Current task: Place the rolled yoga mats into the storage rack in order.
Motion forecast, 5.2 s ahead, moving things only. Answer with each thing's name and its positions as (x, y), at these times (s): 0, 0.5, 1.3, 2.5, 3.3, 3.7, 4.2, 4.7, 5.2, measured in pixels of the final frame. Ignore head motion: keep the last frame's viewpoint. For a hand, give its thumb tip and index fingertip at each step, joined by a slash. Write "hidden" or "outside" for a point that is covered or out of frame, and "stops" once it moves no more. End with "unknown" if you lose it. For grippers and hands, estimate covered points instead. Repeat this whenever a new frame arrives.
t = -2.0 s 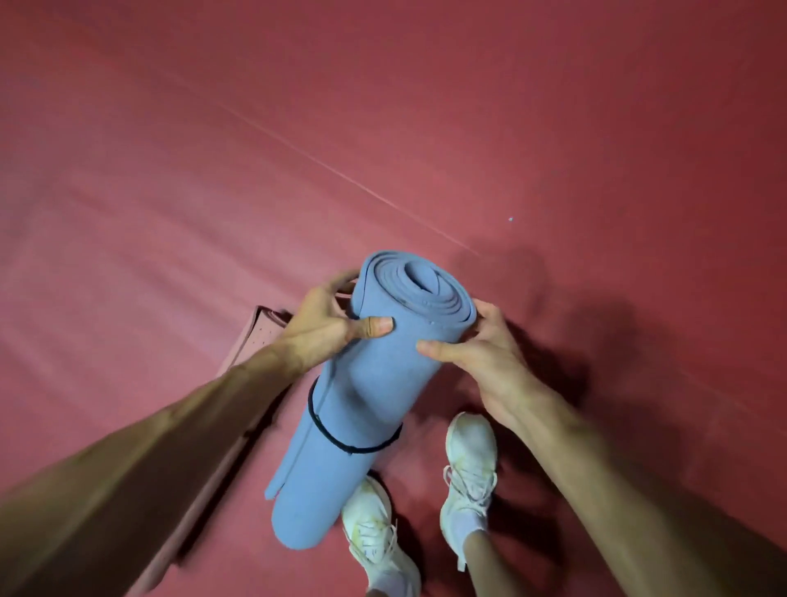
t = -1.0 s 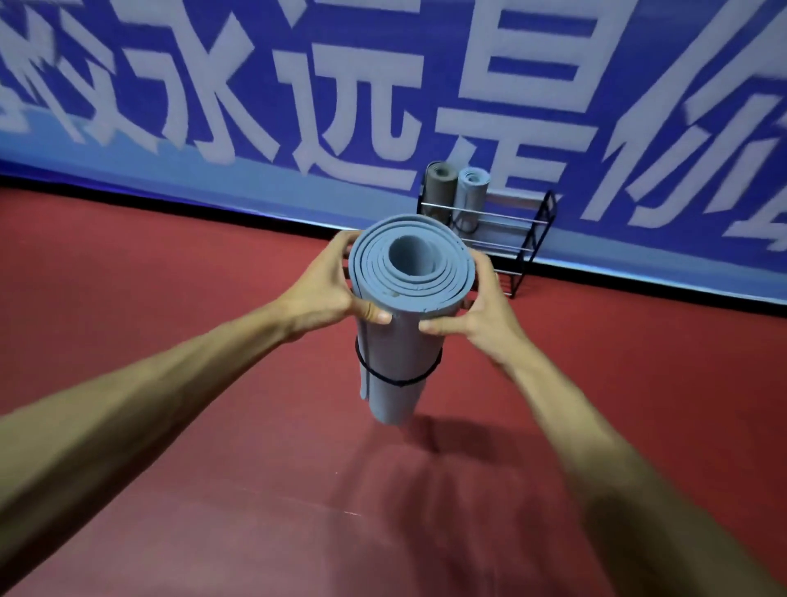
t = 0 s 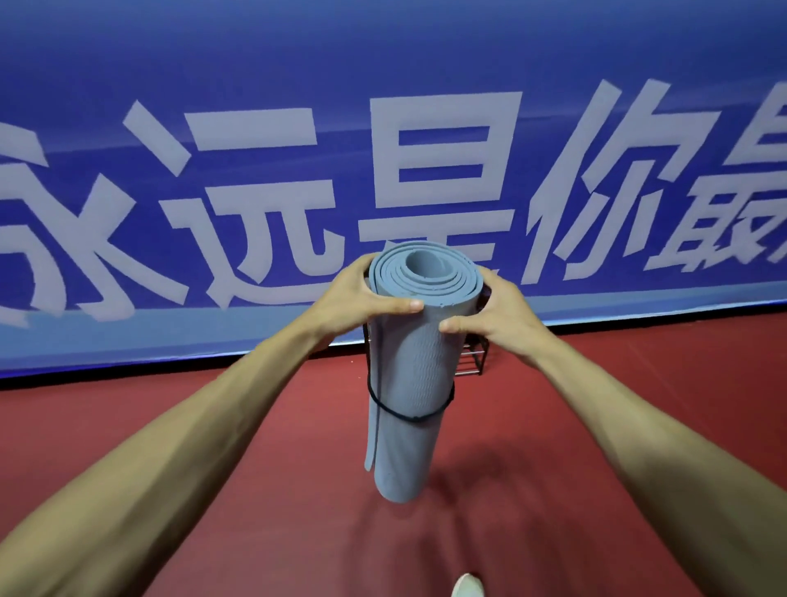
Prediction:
rolled blue yoga mat with black strap: (413, 373) (469, 247) (464, 173) (454, 194) (444, 253) (443, 275) (447, 275) (452, 268) (458, 246)
left hand: (420, 308)/(410, 263) (463, 213)/(446, 186) (462, 148)/(445, 135) (456, 190)/(436, 179) (446, 264)/(428, 249) (442, 284)/(431, 268) (441, 281)/(432, 266) (446, 271)/(437, 262) (421, 246)/(406, 247)
right hand: (437, 331)/(448, 268) (473, 222)/(479, 181) (466, 151)/(468, 130) (458, 191)/(450, 178) (448, 263)/(449, 248) (445, 287)/(451, 273) (450, 287)/(453, 275) (460, 272)/(467, 268) (431, 244)/(429, 247)

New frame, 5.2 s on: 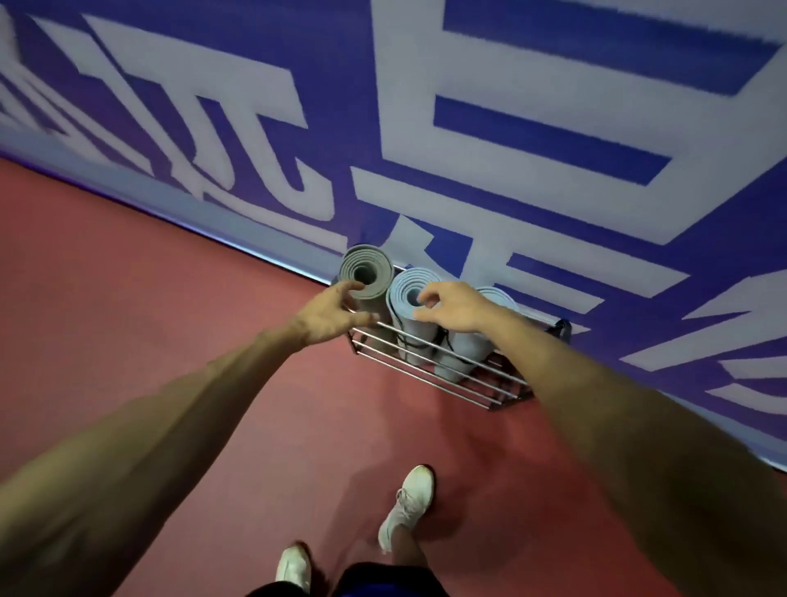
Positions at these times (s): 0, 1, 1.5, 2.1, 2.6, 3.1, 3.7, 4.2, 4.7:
left hand: (379, 319)/(366, 292) outside outside outside outside outside outside outside outside
right hand: (411, 314)/(419, 306) outside outside outside outside outside outside outside outside

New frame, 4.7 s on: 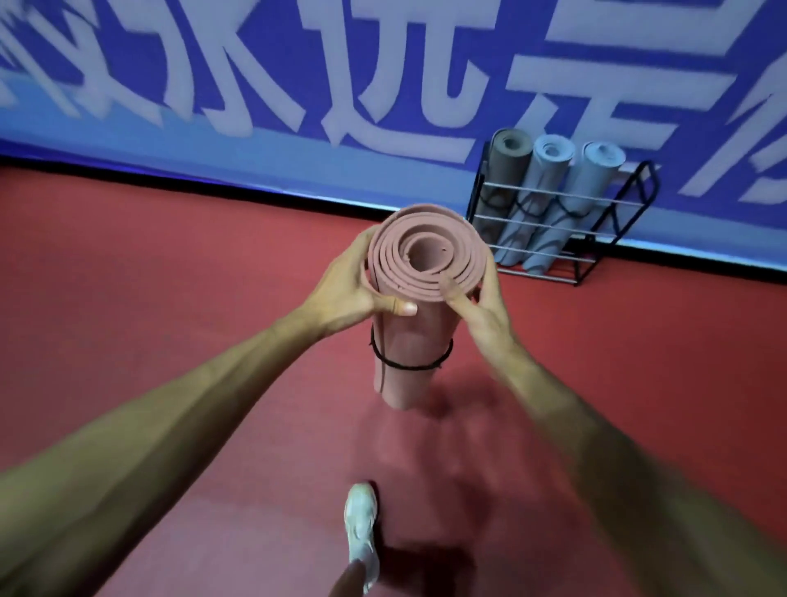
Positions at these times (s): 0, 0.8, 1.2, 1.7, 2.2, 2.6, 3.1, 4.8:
rolled pink yoga mat with black strap: (416, 320) (681, 102) outside outside outside outside (730, 47) (636, 166)
left hand: (422, 313)/(398, 226) (685, 76)/(668, 25) outside outside outside outside (753, 28)/(706, 11) (648, 154)/(645, 132)
right hand: (433, 273)/(467, 240) (682, 93)/(735, 25) outside outside outside outside (740, 49)/(743, 13) (659, 156)/(664, 130)

